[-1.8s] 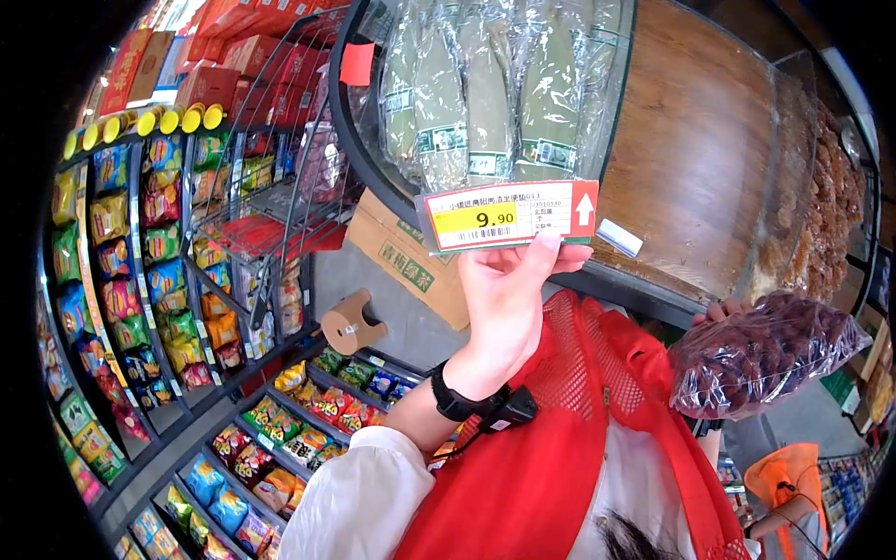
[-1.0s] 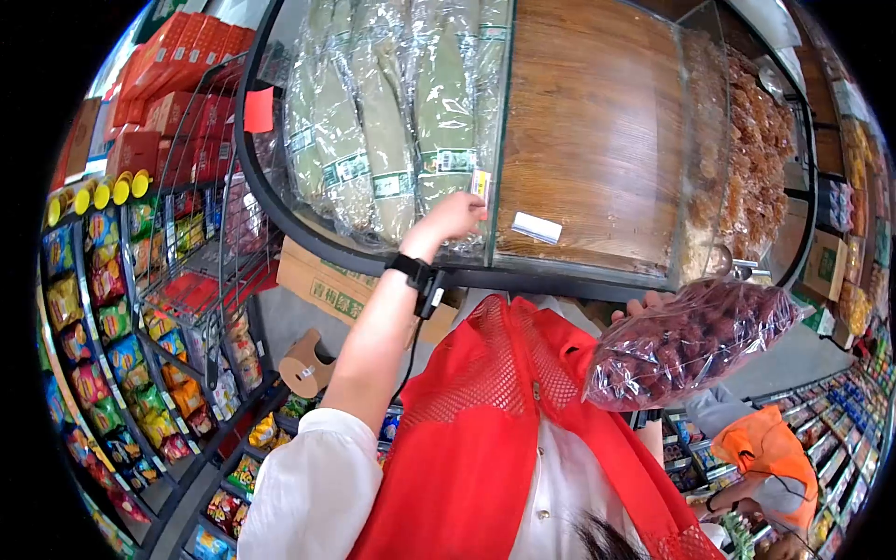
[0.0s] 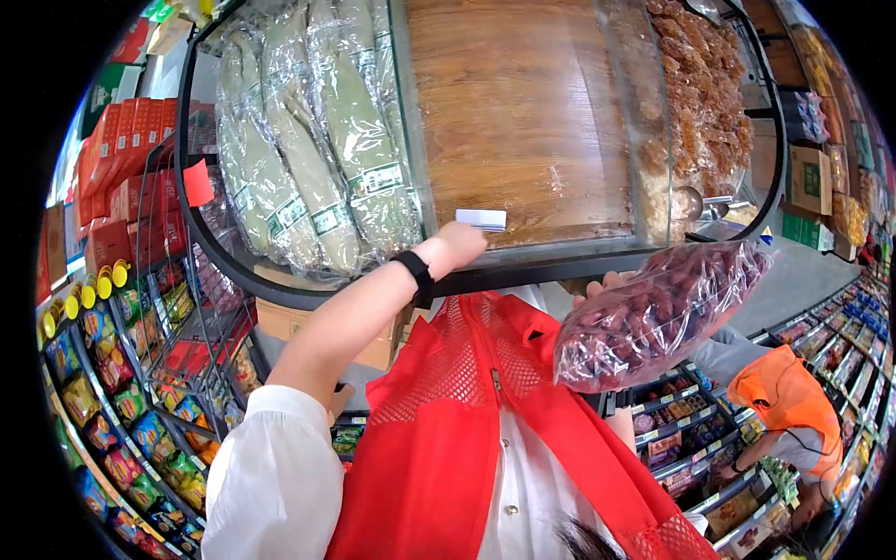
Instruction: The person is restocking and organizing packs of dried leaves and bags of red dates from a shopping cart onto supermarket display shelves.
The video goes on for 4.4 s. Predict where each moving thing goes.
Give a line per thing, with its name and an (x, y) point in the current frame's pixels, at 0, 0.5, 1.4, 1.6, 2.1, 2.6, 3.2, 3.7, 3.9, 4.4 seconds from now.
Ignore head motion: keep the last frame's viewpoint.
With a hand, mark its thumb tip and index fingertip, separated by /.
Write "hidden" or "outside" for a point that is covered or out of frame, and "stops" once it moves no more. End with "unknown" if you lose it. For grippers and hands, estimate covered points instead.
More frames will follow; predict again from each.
red and white price tag: (446, 221) (478, 240) hidden hidden hidden hidden hidden hidden hidden hidden
green and white price tag: (482, 218) (485, 218) (514, 180) (513, 194) (498, 226) (472, 241) (472, 246) stops
bag of red dates: (655, 318) (705, 306) (671, 212) (640, 205) (607, 220) (622, 233) (643, 245) (556, 161) (517, 95) outside
left hand: (464, 248)/(464, 247) (481, 209)/(489, 197) (528, 166)/(551, 158) (520, 182)/(544, 185) (490, 219)/(530, 234) (470, 216)/(469, 219) (479, 222)/(469, 219) (523, 155)/(527, 160) (486, 84)/(490, 92) (450, 88)/(442, 59)
right hand: (656, 296)/(634, 281) (697, 301)/(680, 280) (691, 244)/(674, 223) (665, 227)/(651, 209) (635, 226)/(622, 213) (650, 241)/(638, 229) (663, 260)/(656, 246) (593, 163)/(579, 162) (546, 92)/(534, 95) (456, 29)/outside

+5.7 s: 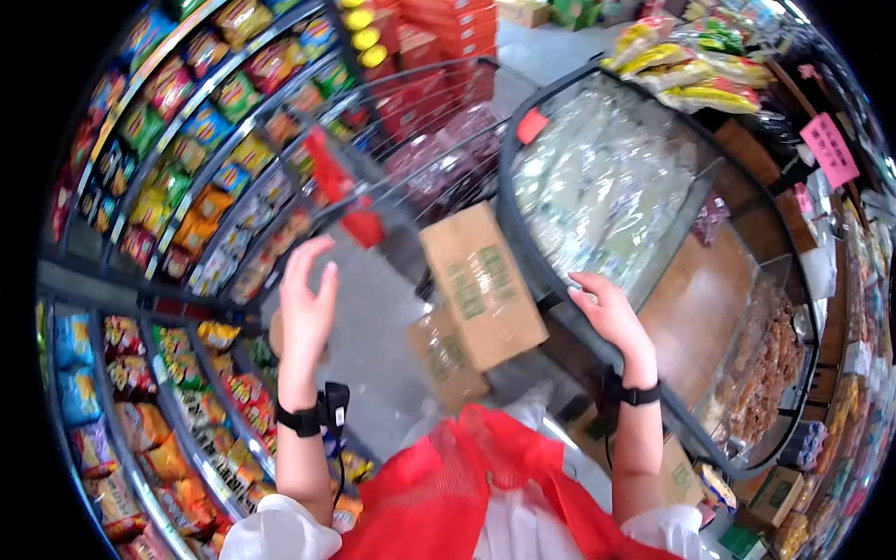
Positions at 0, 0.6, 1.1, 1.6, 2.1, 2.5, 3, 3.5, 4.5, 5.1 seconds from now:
bag of red dates: hidden (419, 174) (419, 174) (422, 171) (420, 164) (411, 143) (331, 56) (255, 125) (605, 438) (686, 365)
left hand: (332, 264)/(331, 240) (193, 219)/(194, 208) (323, 54)/(326, 50) (386, 108)/(387, 108) (387, 91)/(390, 90) (381, 109)/(388, 106) (333, 79)/(350, 42) (239, 106)/(259, 104) (591, 447)/(595, 405) (704, 364)/(698, 340)
right hand: (574, 290)/(575, 272) (425, 281)/(435, 272) (428, 129)/(442, 129) (441, 150)/(451, 137) (425, 147)/(432, 146) (427, 130)/(429, 129) (320, 36)/(319, 33) (255, 127)/(301, 106) (635, 467)/(634, 446) (705, 384)/(693, 378)

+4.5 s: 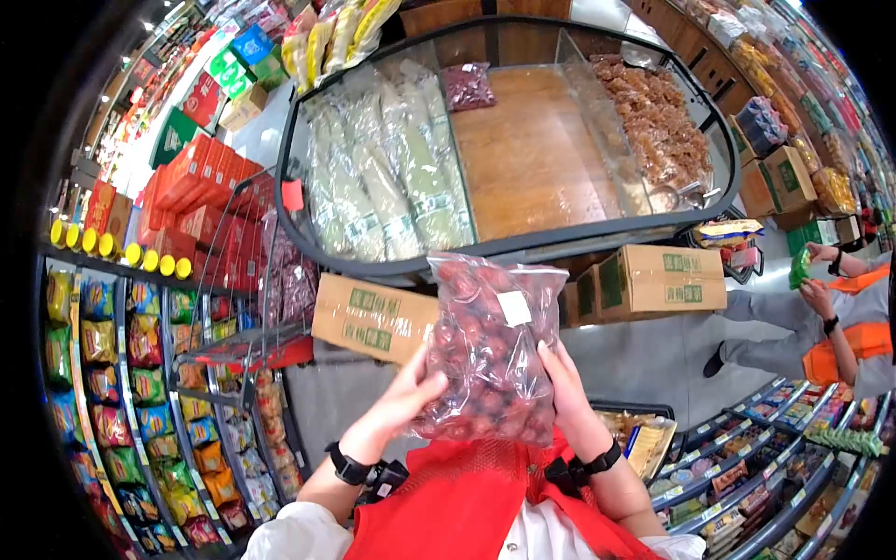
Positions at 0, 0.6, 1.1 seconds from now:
bag of red dates: (490, 350) (532, 211) (514, 155)
left hand: (454, 380)/(447, 341) (524, 201)/(509, 188) (477, 152)/(474, 164)
right hand: (540, 344)/(532, 326) (560, 206)/(554, 211) (518, 135)/(520, 137)

